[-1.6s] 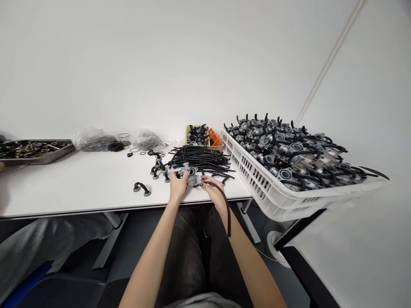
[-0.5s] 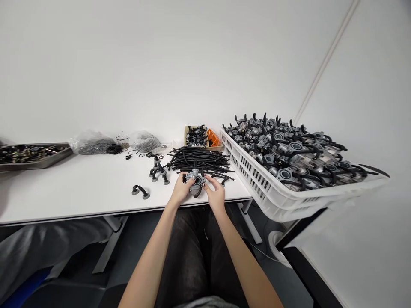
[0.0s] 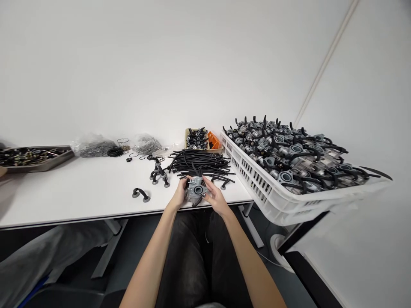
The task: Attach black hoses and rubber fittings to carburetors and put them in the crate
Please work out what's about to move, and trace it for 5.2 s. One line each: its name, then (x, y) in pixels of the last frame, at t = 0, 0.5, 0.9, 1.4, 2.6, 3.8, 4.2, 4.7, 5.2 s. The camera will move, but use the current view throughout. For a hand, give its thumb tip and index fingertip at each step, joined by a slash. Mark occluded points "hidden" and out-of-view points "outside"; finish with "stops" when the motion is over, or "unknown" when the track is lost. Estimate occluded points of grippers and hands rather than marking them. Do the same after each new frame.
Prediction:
gray metal carburetor: (196, 191) (197, 196) (198, 197) (198, 194) (192, 183) (192, 182) (192, 183) (191, 184) (191, 188)
long black hose: hidden hidden hidden (181, 182) (197, 191) (196, 183) (195, 181) (197, 186) (192, 198)
left hand: (191, 175)/(194, 176) (192, 178)/(194, 178) (193, 176)/(197, 178) (191, 177)/(197, 178) (192, 177)/(189, 172) (189, 176)/(187, 173) (193, 178)/(189, 173) (189, 176)/(189, 172) (179, 170)/(195, 176)
right hand: (201, 193)/(201, 176) (201, 204)/(195, 179) (204, 209)/(196, 183) (204, 201)/(199, 179) (209, 184)/(207, 183) (202, 188)/(200, 185) (196, 187)/(199, 173) (199, 185)/(201, 173) (197, 172)/(196, 167)

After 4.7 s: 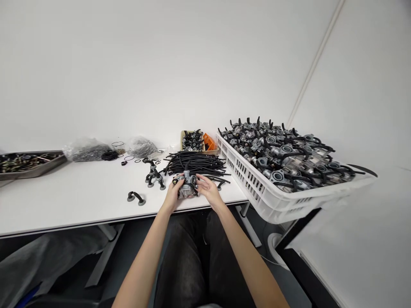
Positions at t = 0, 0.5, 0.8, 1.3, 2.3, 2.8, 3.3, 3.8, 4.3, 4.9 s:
gray metal carburetor: (187, 186) (186, 190) (185, 191) (185, 192) (222, 172) (394, 127) (336, 142) (336, 143) (335, 144) (337, 150)
long black hose: (193, 187) (187, 200) (184, 201) (183, 201) hidden hidden hidden hidden hidden hidden
left hand: (184, 178)/(185, 174) (175, 173)/(190, 178) (171, 172)/(191, 181) (172, 175)/(191, 182) (180, 172)/(189, 170) (185, 175)/(190, 172) (186, 176)/(188, 172) (187, 177)/(189, 172) (188, 177)/(190, 174) (189, 179)/(191, 175)
right hand: (195, 186)/(196, 175) (192, 174)/(191, 169) (189, 171)/(190, 170) (191, 173)/(190, 171) (219, 186)/(234, 162) (381, 135)/outside (335, 137)/(336, 133) unknown

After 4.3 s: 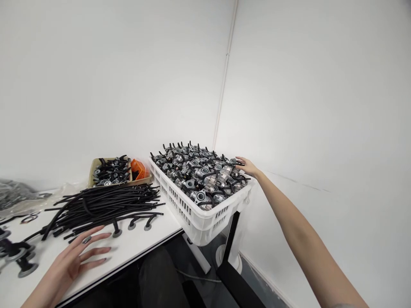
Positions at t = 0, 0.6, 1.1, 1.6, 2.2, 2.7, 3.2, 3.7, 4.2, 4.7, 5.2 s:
black rubber elbow fitting with gray cap: (116, 229) (116, 229) (116, 229) (116, 229) (116, 229) (116, 229) (115, 228) (129, 227) (124, 231) (118, 229) outside
left hand: (92, 234)/(100, 226) (91, 238)/(101, 227) (91, 237)/(101, 227) (90, 238)/(100, 227) (92, 240)/(101, 230) (102, 240)/(103, 235) (122, 228)/(117, 229) (130, 231)/(132, 225) (130, 231)/(131, 225) (119, 231)/(122, 225) outside
right hand: (234, 161)/(233, 158) (237, 165)/(237, 162) (237, 168)/(237, 163) (239, 167)/(241, 158) (200, 251)/(194, 255) (145, 224)/(142, 215) (139, 223)/(137, 221) (143, 218)/(144, 215) (140, 222)/(142, 219) (145, 219)/(147, 215) (145, 219)/(148, 215)

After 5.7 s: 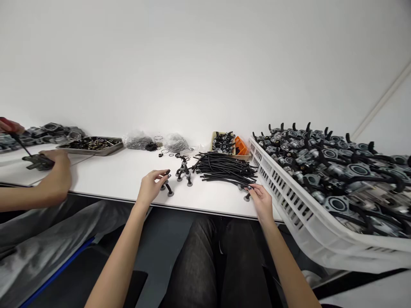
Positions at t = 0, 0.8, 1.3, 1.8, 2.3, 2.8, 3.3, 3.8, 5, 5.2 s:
black rubber elbow fitting with gray cap: (166, 174) (165, 175) (172, 182) (169, 182) (168, 181) (161, 174) (165, 174) (171, 183) (164, 161) (202, 182)
left hand: (168, 175)/(168, 171) (167, 176)/(168, 172) (167, 177)/(168, 175) (167, 173)/(165, 175) (173, 173)/(172, 173) (165, 170)/(163, 169) (169, 174)/(166, 174) (168, 177)/(167, 176) (167, 161)/(170, 157) (201, 177)/(206, 169)

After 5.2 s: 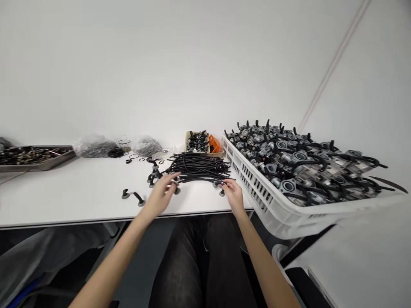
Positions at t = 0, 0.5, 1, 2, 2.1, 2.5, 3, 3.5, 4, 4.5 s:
black rubber elbow fitting with gray cap: (175, 187) (206, 188) (205, 189) (206, 189) (206, 189) (204, 190) stops
black rubber elbow fitting with gray cap: (218, 184) (216, 186) (213, 188) (214, 189) (214, 189) (214, 189) (214, 189) (211, 192) stops
left hand: (173, 182)/(179, 172) (202, 191)/(212, 185) (207, 192)/(211, 185) (210, 189)/(208, 187) stops
right hand: (222, 183)/(222, 182) (219, 186)/(218, 185) (215, 189)/(212, 186) (217, 188)/(216, 186) (217, 188)/(217, 187) (216, 188)/(215, 186) (215, 190)/(213, 186) (214, 192)/(211, 188) stops

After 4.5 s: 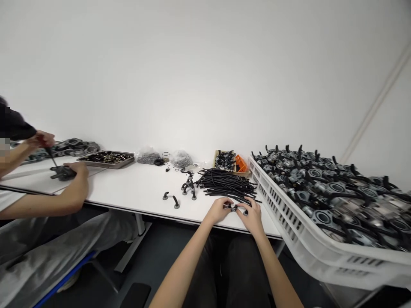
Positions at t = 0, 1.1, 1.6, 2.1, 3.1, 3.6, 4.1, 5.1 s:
left hand: (235, 206)/(234, 203) (207, 204)/(203, 198) (179, 204)/(166, 189) (179, 200)/(165, 188) (175, 201)/(174, 202) (176, 201)/(173, 201) (176, 200)/(169, 188) (236, 206)/(235, 204)

